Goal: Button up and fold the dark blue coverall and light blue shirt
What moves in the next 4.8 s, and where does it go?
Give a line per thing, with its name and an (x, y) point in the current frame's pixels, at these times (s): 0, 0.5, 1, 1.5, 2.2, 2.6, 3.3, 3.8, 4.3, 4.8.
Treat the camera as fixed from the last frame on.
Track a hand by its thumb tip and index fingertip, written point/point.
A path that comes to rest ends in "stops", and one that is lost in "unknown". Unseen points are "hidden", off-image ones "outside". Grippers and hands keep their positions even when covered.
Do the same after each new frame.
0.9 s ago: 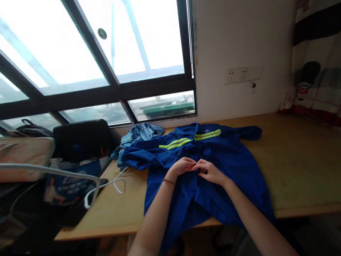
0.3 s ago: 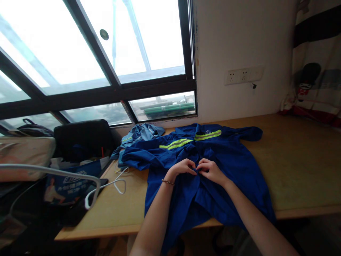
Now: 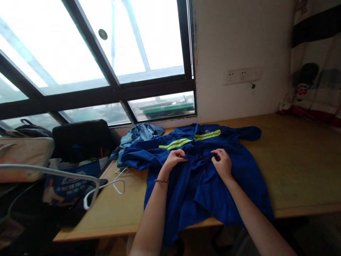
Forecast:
dark blue coverall with yellow reflective stripes: (200, 169) (202, 170) (199, 173) (124, 117) (142, 145) (142, 152) stops
left hand: (189, 162)/(187, 160) (198, 166)/(188, 146) (193, 156)/(197, 152) (118, 125)/(110, 118) (159, 157)/(156, 148) (185, 167)/(189, 164) (176, 163)/(178, 160) stops
right hand: (213, 158)/(209, 155) (203, 165)/(198, 159) (208, 164)/(201, 160) (228, 160)/(224, 158) (227, 162)/(224, 162) stops

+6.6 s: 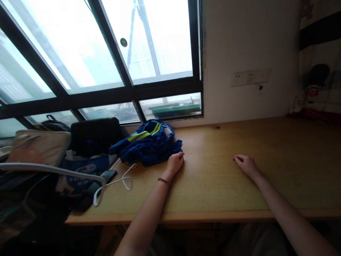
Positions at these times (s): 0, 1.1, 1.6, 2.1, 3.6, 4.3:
dark blue coverall with yellow reflective stripes: (150, 144) hidden (197, 167) (236, 173) (222, 183) (224, 180)
right hand: (236, 159)/(233, 160) (231, 158)/(228, 156) (232, 150)/(230, 149) (284, 173)/(291, 160) (229, 176)/(232, 165) (278, 172)/(270, 156)

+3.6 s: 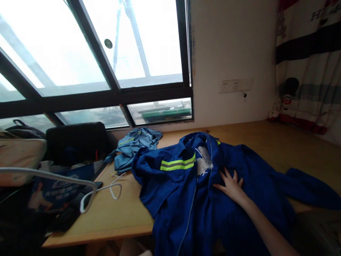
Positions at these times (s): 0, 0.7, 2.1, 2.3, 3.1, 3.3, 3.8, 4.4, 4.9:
dark blue coverall with yellow reflective stripes: (209, 191) (210, 189) (207, 185) (210, 185) (207, 187) (207, 188) (206, 187) stops
right hand: (215, 183)/(218, 171) (253, 183)/(249, 166) (229, 151)/(232, 150) unknown

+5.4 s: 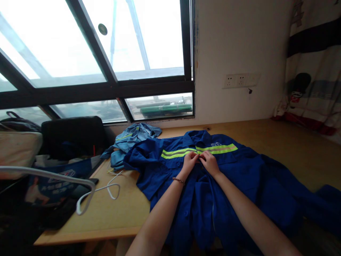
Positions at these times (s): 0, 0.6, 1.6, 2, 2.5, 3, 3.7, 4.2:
left hand: (200, 155)/(198, 157) (198, 156)/(193, 152) (195, 156)/(196, 149) (196, 171)/(197, 168) (194, 163)/(194, 165) (199, 168)/(196, 166) (196, 167)/(192, 164) (196, 167)/(192, 159)
right hand: (201, 158)/(199, 158) (200, 159)/(197, 153) (201, 168)/(204, 169) (202, 167)/(198, 164) (201, 166)/(198, 163) (200, 165)/(197, 165) (198, 169)/(198, 166) (197, 168)/(196, 161)

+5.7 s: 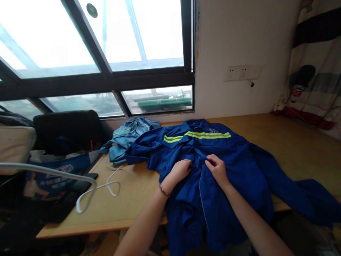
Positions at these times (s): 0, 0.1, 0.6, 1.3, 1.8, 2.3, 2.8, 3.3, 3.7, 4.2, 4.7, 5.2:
dark blue coverall with yellow reflective stripes: (207, 176) (207, 176) (207, 174) (207, 176) (207, 176) (207, 176) (206, 176) (206, 176) (206, 176) (206, 176) (206, 176) (205, 169)
left hand: (190, 170)/(192, 168) (191, 169)/(191, 167) (171, 147)/(173, 148) (196, 161)/(196, 161) (202, 173)/(198, 172) (196, 165)/(193, 165) (197, 168)/(197, 167) (198, 168)/(198, 167) (200, 165)/(199, 165) (197, 163)/(194, 164) (200, 166)/(197, 162) (187, 162)/(182, 150)
right hand: (206, 161)/(204, 162) (202, 165)/(201, 167) (195, 180)/(191, 180) (209, 159)/(207, 160) (196, 175)/(199, 175) unknown

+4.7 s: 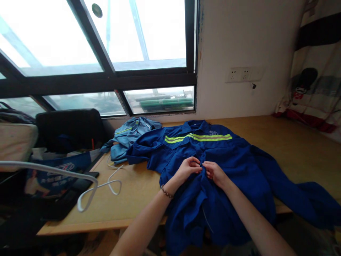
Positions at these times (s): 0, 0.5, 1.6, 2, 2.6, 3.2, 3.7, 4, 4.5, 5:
dark blue coverall with yellow reflective stripes: (208, 176) (206, 169) (213, 171) (215, 174) (211, 161) (211, 156) (211, 161) (210, 164) (207, 163) (210, 180)
left hand: (202, 167)/(199, 163) (189, 162)/(183, 150) (189, 197)/(191, 198) (192, 198)/(195, 199) (183, 163)/(179, 154) (178, 196)/(182, 189) (138, 192)/(140, 182) (128, 217)/(135, 213) (182, 211)/(185, 201) (171, 224)/(172, 229)
right hand: (202, 163)/(203, 169) (217, 163)/(218, 153) (222, 192)/(217, 185) (230, 203)/(225, 189) (219, 174)/(219, 163) (213, 206)/(212, 190) (272, 167)/(264, 158) (243, 183)/(270, 167) (236, 189)/(230, 183) (253, 228)/(242, 206)

